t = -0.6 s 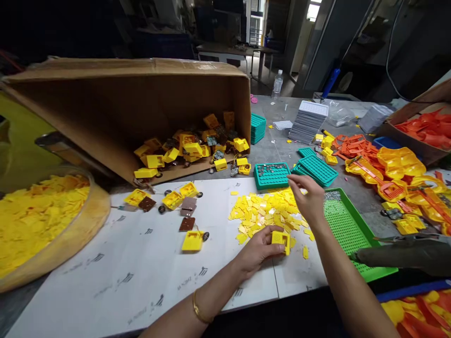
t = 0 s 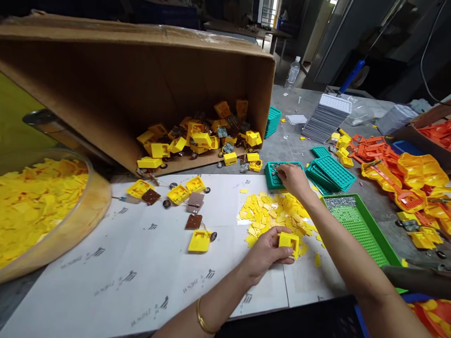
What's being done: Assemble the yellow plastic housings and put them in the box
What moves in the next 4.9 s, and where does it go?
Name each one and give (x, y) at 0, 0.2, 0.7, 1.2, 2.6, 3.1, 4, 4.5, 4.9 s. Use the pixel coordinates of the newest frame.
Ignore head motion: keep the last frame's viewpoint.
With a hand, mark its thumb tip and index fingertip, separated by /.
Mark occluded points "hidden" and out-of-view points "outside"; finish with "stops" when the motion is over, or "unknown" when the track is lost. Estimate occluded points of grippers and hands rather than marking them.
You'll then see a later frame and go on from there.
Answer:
yellow plastic housing: (288, 244) (288, 242) (286, 241) (264, 214) (263, 214) (263, 214) (267, 219) (271, 221) (271, 219)
left hand: (299, 251)/(290, 234) (297, 250)/(289, 233) (295, 247)/(288, 229) (269, 215)/(268, 207) (273, 218)/(267, 207) (271, 216)/(265, 207) (276, 222)/(271, 211) stops
right hand: (280, 173)/(274, 171) (280, 172)/(277, 173) (273, 174)/(271, 174) (272, 209)/(268, 208) (273, 214)/(270, 215) (272, 213)/(269, 214) (274, 217)/(276, 213) (286, 171)/(285, 171) (290, 200)/(285, 197)

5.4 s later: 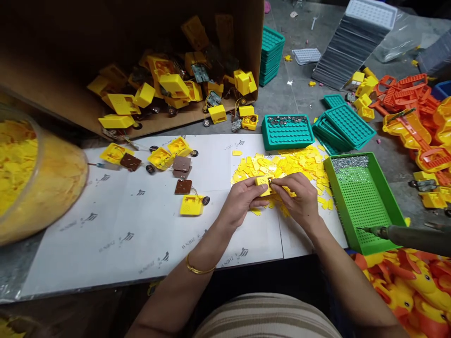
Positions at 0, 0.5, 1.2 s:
yellow plastic housing: (264, 186) (266, 190) (273, 196)
left hand: (271, 186)/(271, 181) (275, 190)/(272, 184) (281, 199)/(279, 189)
right hand: (275, 186)/(272, 185) (274, 191)/(273, 192) (276, 197)/(273, 188)

